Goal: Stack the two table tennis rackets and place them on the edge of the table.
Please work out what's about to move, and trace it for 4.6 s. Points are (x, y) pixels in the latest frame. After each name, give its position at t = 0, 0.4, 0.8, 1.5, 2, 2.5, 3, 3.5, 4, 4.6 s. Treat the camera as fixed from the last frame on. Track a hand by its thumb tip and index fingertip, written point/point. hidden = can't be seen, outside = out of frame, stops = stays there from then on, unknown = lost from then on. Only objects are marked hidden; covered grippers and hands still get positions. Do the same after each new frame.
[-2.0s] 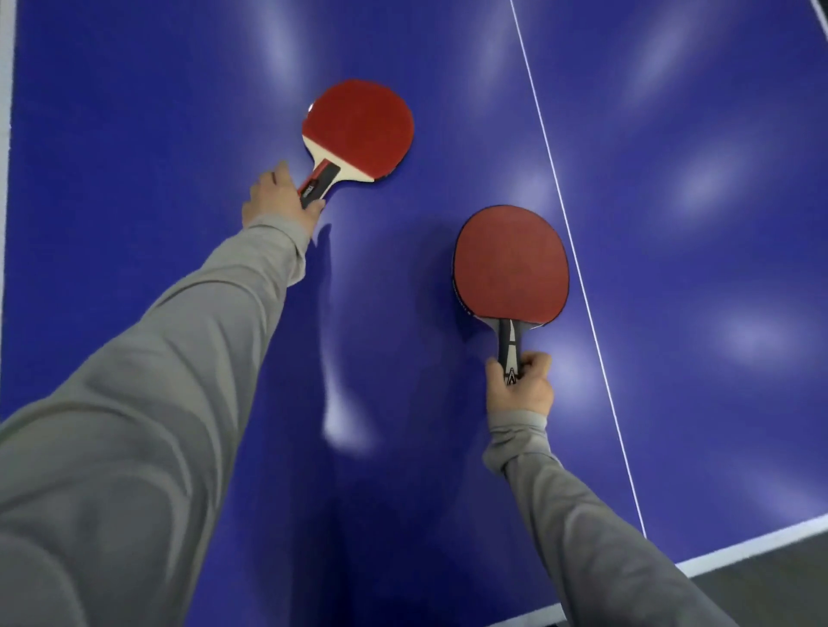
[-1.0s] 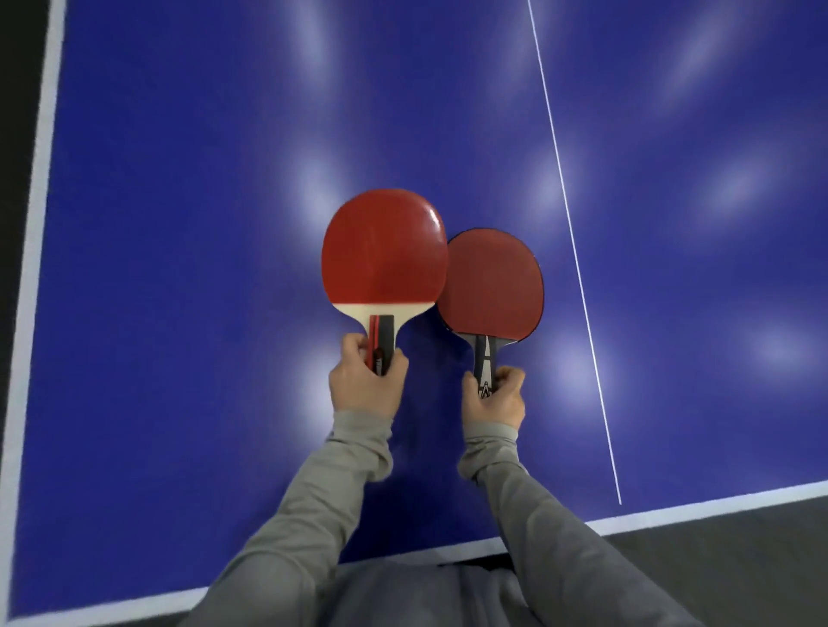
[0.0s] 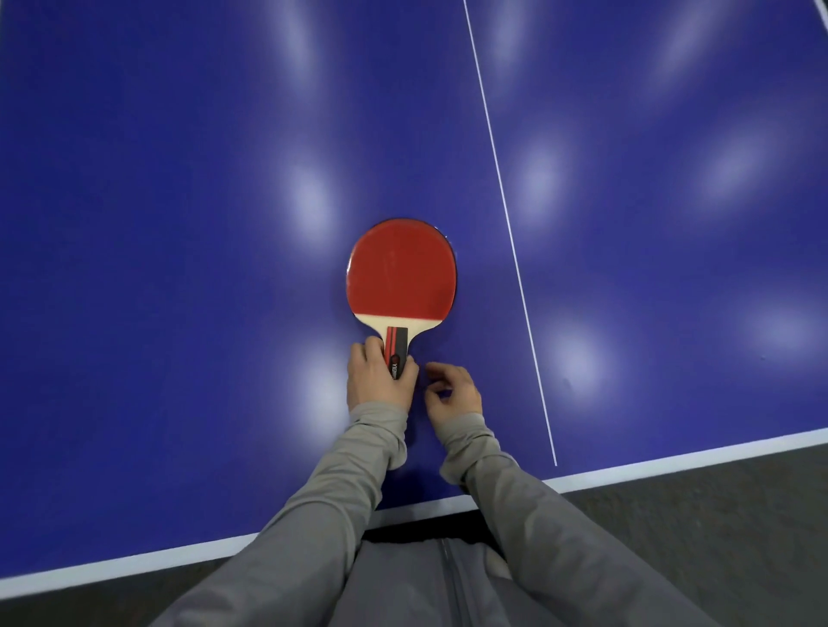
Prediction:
bright red table tennis racket with pale wood neck: (401, 282) (400, 281) (407, 281) (522, 361) (692, 530) outside outside outside outside outside
left hand: (410, 360)/(385, 355) (408, 367)/(378, 355) (408, 364)/(388, 359) (463, 424)/(454, 413) (608, 559)/(601, 536) outside/(790, 621) outside outside outside outside
right hand: (435, 390)/(426, 368) (466, 384)/(460, 366) (475, 380)/(468, 365) (545, 501)/(547, 483) outside/(619, 613) outside outside outside outside outside

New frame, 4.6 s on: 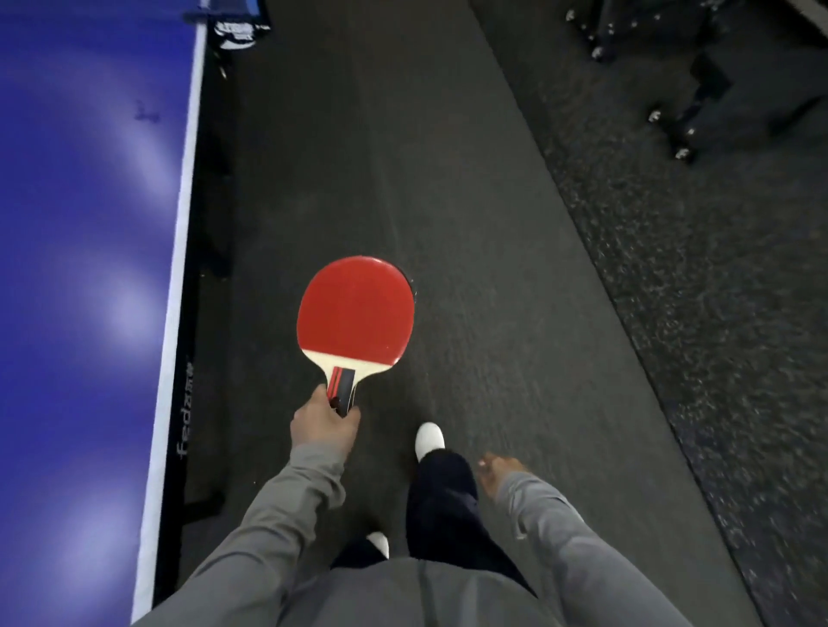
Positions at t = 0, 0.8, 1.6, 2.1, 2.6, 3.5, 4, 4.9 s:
bright red table tennis racket with pale wood neck: (354, 321) (357, 76) outside outside outside outside outside outside
left hand: (352, 404)/(336, 404) (359, 166)/(348, 165) (358, 17)/(349, 14) outside outside outside outside outside/(147, 6)
right hand: (474, 469)/(479, 466) (444, 224)/(446, 224) (426, 78)/(426, 87) (387, 13)/(388, 19) outside outside outside outside

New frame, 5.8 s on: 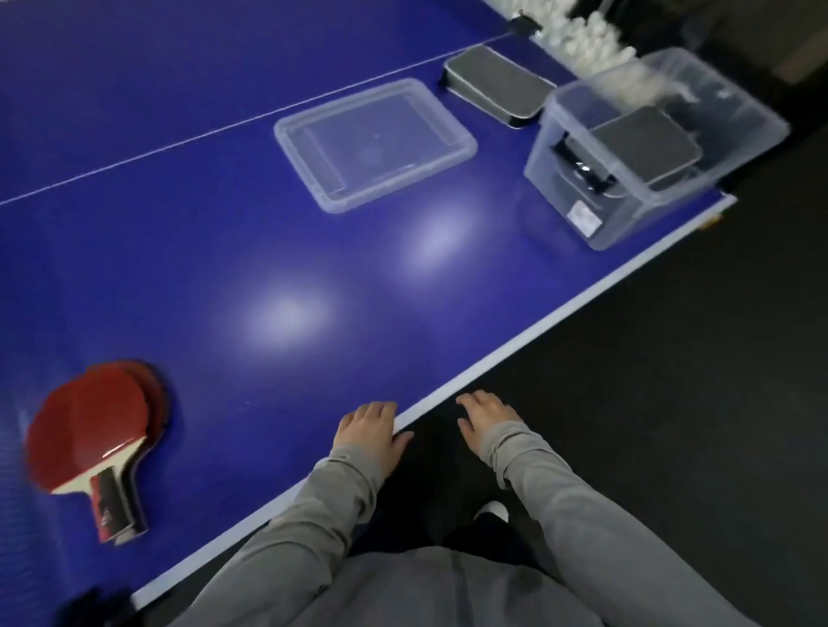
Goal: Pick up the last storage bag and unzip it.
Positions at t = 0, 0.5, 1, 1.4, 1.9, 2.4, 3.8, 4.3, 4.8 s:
gray zippered storage bag with white piping: (498, 85) (498, 85) (498, 85) (498, 85) (498, 85) (502, 85) (580, 84) (563, 205) (529, 374)
left hand: (410, 426)/(394, 396) (618, 367)/(591, 345) (630, 188)/(587, 174) (611, 126)/(563, 105) (583, 132)/(546, 100) (607, 101)/(545, 113) (612, 64)/(571, 98) (616, 189)/(592, 196) (570, 379)/(552, 370)
right hand: (460, 416)/(459, 394) (708, 457)/(702, 435) (763, 313)/(755, 298) (768, 129)/(759, 115) (649, 66)/(637, 59) (550, 79)/(556, 74) (682, 44)/(683, 37) (678, 133)/(664, 131) (581, 277)/(558, 271)

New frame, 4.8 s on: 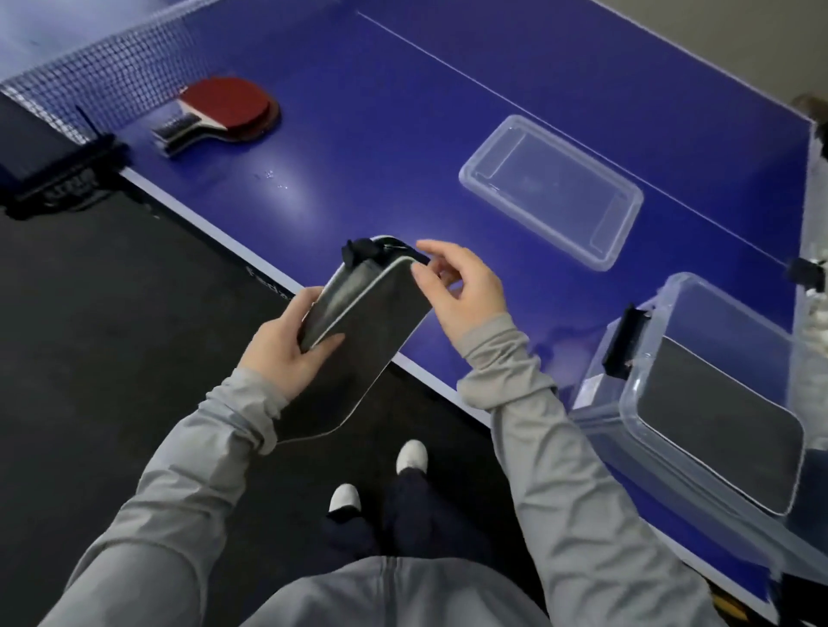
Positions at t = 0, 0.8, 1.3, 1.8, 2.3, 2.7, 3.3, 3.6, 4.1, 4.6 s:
gray zippered storage bag with white piping: (353, 336) (370, 198) (326, 154) (331, 107) (364, 118) (382, 161) (400, 184) (395, 181) (380, 232) (381, 235)
left hand: (341, 339)/(332, 301) (346, 186)/(356, 163) (307, 118)/(319, 104) (293, 63)/(291, 53) (328, 104)/(322, 109) (351, 122)/(355, 131) (386, 158)/(385, 140) (399, 185)/(407, 153) (306, 191)/(312, 172) (325, 253)/(344, 197)
right hand: (415, 264)/(414, 248) (418, 165)/(424, 153) (428, 134)/(422, 133) (389, 182)/(385, 176) (320, 188)/(314, 183) (431, 203)/(423, 191) (432, 203)/(437, 183) (414, 194)/(418, 184) (469, 291)/(470, 289) (394, 294)/(421, 265)

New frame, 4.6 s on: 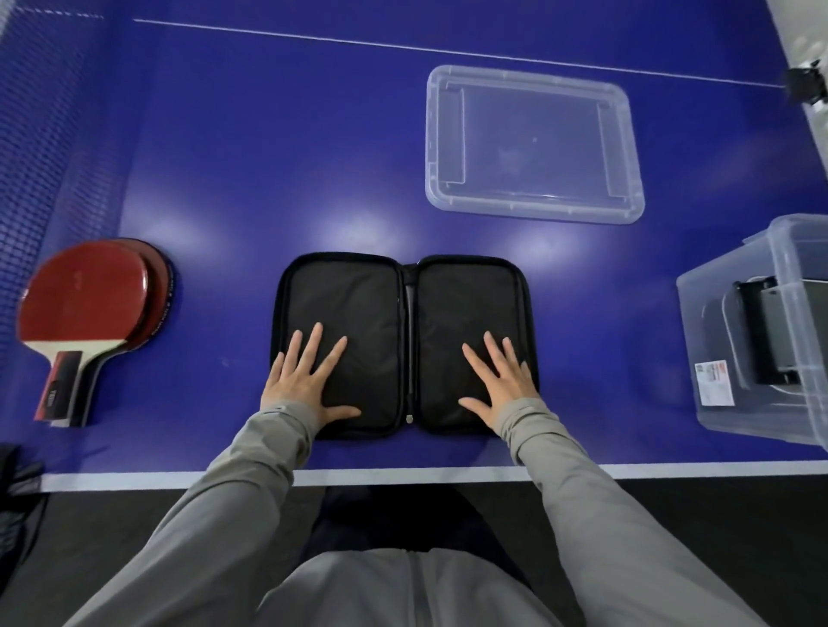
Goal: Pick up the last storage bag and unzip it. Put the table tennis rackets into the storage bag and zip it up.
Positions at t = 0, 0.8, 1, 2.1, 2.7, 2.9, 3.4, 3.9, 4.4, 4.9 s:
bright red table tennis racket with pale wood neck: (80, 310) (80, 310) (80, 310) (336, 288) (474, 314) (472, 327) stops
dark red table tennis racket with black and white handle: (158, 295) (158, 295) (158, 295) (406, 281) hidden hidden hidden hidden hidden hidden
gray zippered storage bag with white piping: (406, 345) (407, 345) (407, 345) (407, 345) (407, 345) (407, 345) (407, 345) (407, 345) (407, 336) (482, 332)
left hand: (361, 410)/(337, 331) (153, 369)/(100, 330) (117, 379)/(29, 358) (336, 370)/(322, 373) (483, 387)/(466, 390) (485, 399)/(466, 403) (486, 380)/(456, 383) (380, 372)/(343, 364) (284, 391)/(273, 380) (494, 436)/(503, 381)
right hand: (462, 399)/(466, 345) (440, 377)/(453, 341) (406, 373)/(421, 340) (472, 411)/(483, 364) (532, 391)/(539, 383) (534, 393)/(536, 387) (529, 394)/(532, 391) (526, 396)/(531, 394) (526, 398)/(531, 395) (548, 331)/(531, 357)

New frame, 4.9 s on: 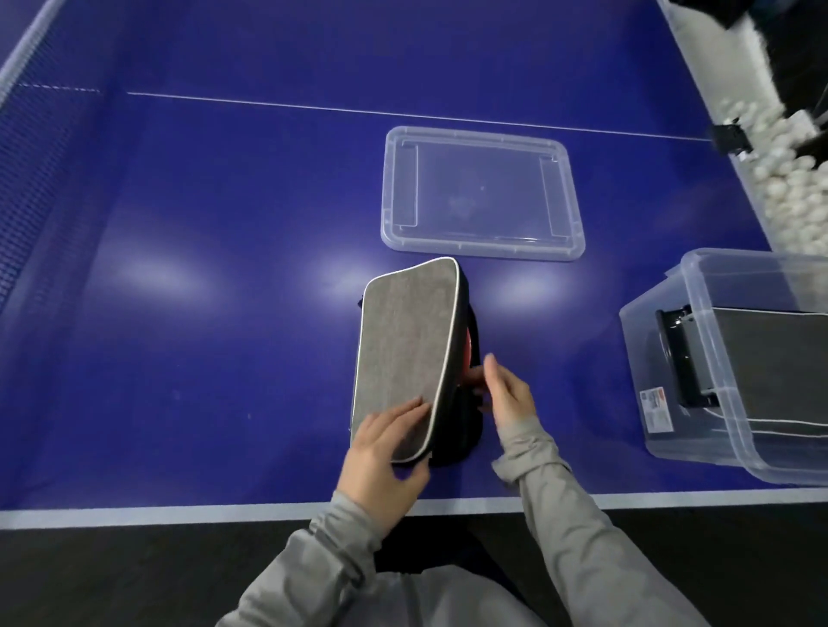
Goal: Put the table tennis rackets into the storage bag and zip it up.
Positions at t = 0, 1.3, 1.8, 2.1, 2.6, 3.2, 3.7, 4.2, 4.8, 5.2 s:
gray zippered storage bag with white piping: (414, 359) (439, 375) (436, 368) (427, 348) (380, 278) (372, 274) (384, 287) (393, 312) (402, 362) (378, 371)
left hand: (421, 461)/(429, 406) (422, 376)/(397, 360) (425, 371)/(396, 353) (411, 355)/(384, 333) (383, 293)/(345, 301) (375, 289)/(335, 297) (380, 301)/(344, 305) (370, 331)/(342, 303) (370, 388)/(364, 318) (340, 392)/(356, 314)
right hand: (482, 359)/(470, 385) (501, 388)/(498, 372) (496, 375)/(490, 357) (490, 355)/(486, 335) (403, 399)/(423, 403) (447, 387)/(455, 396) (492, 350)/(500, 359) (500, 337)/(506, 339) (506, 285)/(509, 287) (480, 271)/(491, 270)

